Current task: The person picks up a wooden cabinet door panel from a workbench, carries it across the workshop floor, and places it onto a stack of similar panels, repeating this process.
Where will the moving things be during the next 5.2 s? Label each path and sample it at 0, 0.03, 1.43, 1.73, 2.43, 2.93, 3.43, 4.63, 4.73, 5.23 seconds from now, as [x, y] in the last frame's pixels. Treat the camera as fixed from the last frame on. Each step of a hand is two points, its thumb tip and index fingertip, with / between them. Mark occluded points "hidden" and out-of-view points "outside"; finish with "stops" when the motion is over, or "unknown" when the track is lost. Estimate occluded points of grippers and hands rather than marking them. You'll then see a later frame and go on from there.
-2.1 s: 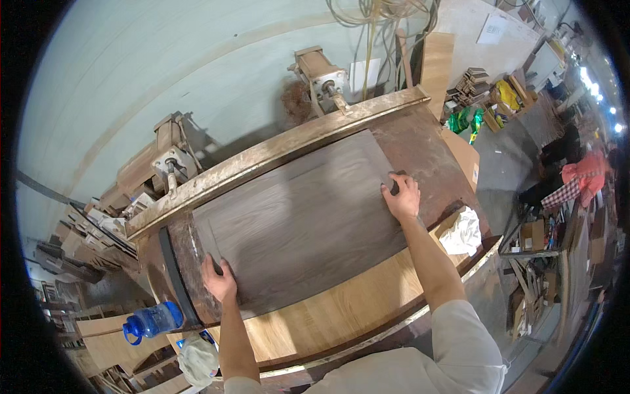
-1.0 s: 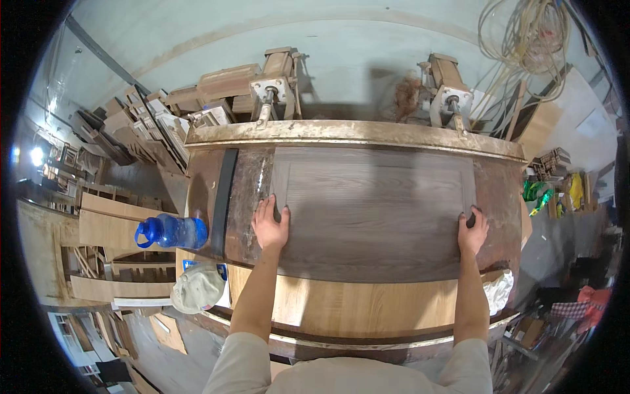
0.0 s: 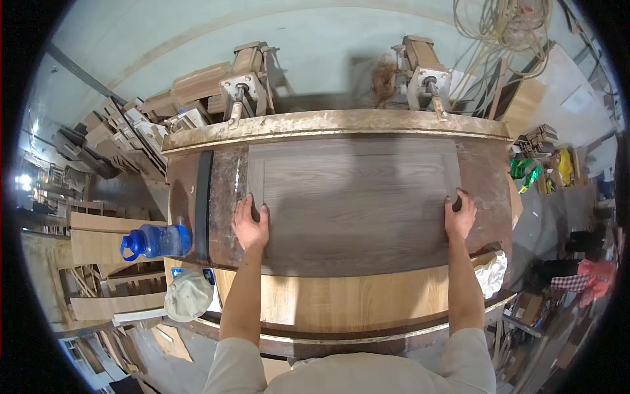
grey wood-grain cabinet door panel: [356, 206] [356, 206] [364, 339] [383, 372] outside outside outside hidden hidden hidden
grey wood-grain cabinet door panel: hidden hidden hidden hidden [449, 279] [449, 279] [449, 279] [449, 279] [449, 279] [439, 293]
left hand: [263, 208]/[248, 196] [263, 208]/[248, 195] [233, 282]/[240, 270] [254, 272]/[269, 261] outside outside outside [420, 332]/[434, 321] [406, 310]/[416, 293] [402, 316]/[410, 300]
right hand: [449, 200]/[459, 190] [449, 200]/[459, 191] [479, 354]/[475, 330] outside outside outside outside [429, 384]/[432, 380] [430, 358]/[430, 353] [455, 309]/[453, 306]

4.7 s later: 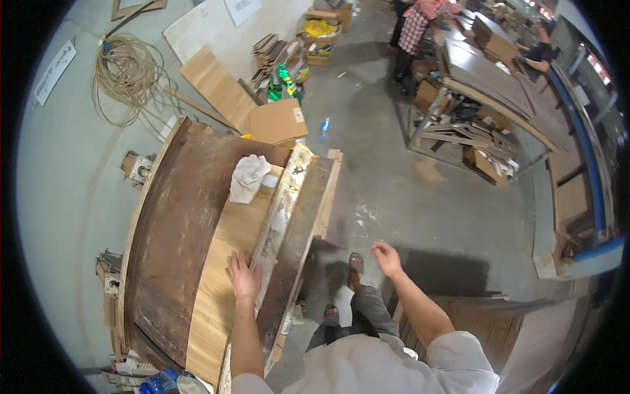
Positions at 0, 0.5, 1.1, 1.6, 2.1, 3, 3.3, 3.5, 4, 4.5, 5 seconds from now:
grey wood-grain cabinet door panel: [331, 195] [340, 208] [386, 213] [464, 164] [236, 230] [191, 267] [191, 262] [193, 262] [196, 260] stops
left hand: [256, 265]/[242, 252] [261, 271]/[248, 258] [266, 262]/[253, 251] [283, 267]/[267, 255] [156, 355]/[154, 330] [180, 347]/[182, 347] [187, 331]/[181, 334] [192, 341]/[183, 341] [170, 318]/[163, 320] stops
right hand: [372, 247]/[373, 245] [339, 203]/[344, 202] [406, 213]/[408, 210] [502, 291]/[510, 272] [403, 253]/[416, 214] [198, 205]/[200, 195] [208, 210]/[205, 197] [205, 211]/[203, 199] [201, 202]/[202, 188] stops

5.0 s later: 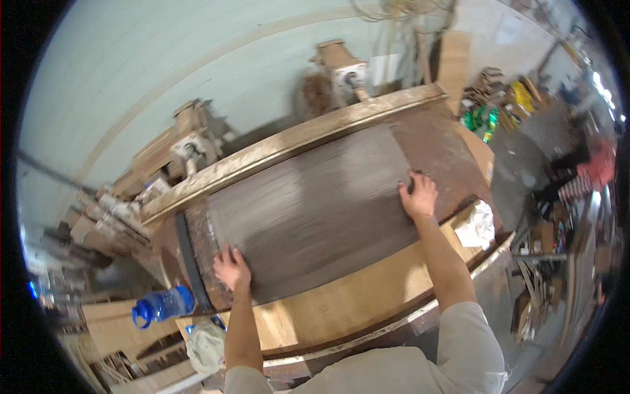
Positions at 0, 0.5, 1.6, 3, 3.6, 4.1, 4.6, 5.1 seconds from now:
grey wood-grain cabinet door panel: [315, 212] [324, 216] [316, 213] [413, 348] outside outside outside outside
right hand: [403, 185]/[414, 172] [407, 184]/[418, 170] [403, 181]/[418, 169] [501, 384]/[497, 357] unknown

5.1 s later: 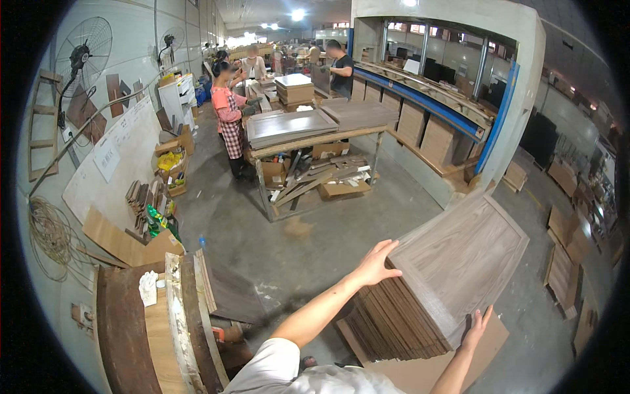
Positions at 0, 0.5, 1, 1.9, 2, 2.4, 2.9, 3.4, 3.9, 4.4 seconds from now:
left hand: [400, 272]/[396, 240] [400, 265]/[392, 241] [396, 257]/[391, 238] [392, 259]/[384, 246] [393, 258]/[385, 246] [395, 257]/[387, 248] [391, 256]/[385, 247] [394, 256]/[384, 248] [321, 306]/[321, 301] [177, 327]/[165, 322]
right hand: [479, 311]/[490, 303] [482, 319]/[488, 313] [477, 320]/[486, 311] [475, 324]/[483, 316] [476, 323]/[483, 314] [477, 323]/[485, 314] [472, 323]/[481, 316] [474, 323]/[483, 313] [442, 355]/[443, 350] [366, 345]/[368, 340]

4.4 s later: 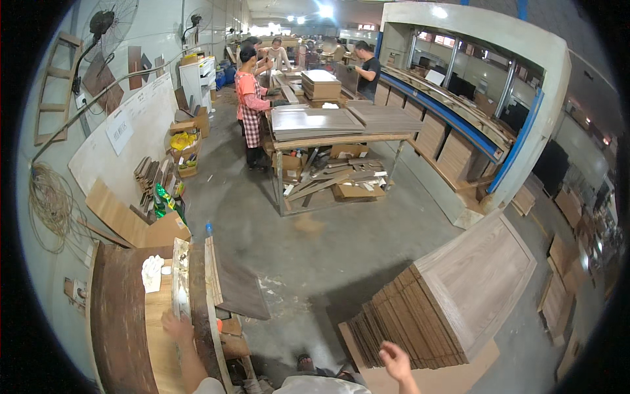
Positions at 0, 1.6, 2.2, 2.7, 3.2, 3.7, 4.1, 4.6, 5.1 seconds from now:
grey wood-grain cabinet door panel: [238, 286] [238, 286] [238, 286] [238, 286] [238, 286] [238, 286] [238, 286] [238, 286] [265, 280]
left hand: [182, 317]/[170, 311] [186, 331]/[173, 327] [186, 330]/[173, 327] [185, 331]/[174, 327] [185, 331]/[174, 327] [187, 332]/[176, 329] [186, 333]/[175, 329] [192, 345]/[179, 339] [195, 344]/[181, 338]
right hand: [381, 352]/[382, 347] [440, 296]/[453, 285] [440, 298]/[452, 286] [440, 298]/[453, 286] [441, 297]/[453, 286] [445, 297]/[455, 286] [409, 269]/[412, 260] [239, 277]/[243, 277] [253, 273]/[259, 275]

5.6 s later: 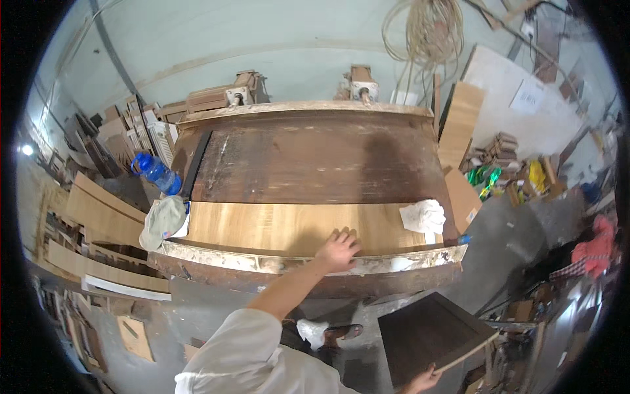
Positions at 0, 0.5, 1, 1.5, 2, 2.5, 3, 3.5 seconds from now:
grey wood-grain cabinet door panel: [431, 337] [533, 312] [316, 201] [298, 183] stops
left hand: [355, 259]/[358, 242] [365, 246]/[367, 241] [181, 181]/[198, 181] [202, 180]/[210, 183] [227, 192]/[221, 181] [233, 171]/[228, 161] stops
right hand: [433, 363]/[441, 363] outside [407, 258]/[423, 246] [373, 169]/[380, 163] [371, 178]/[379, 167] [372, 164]/[384, 157] stops

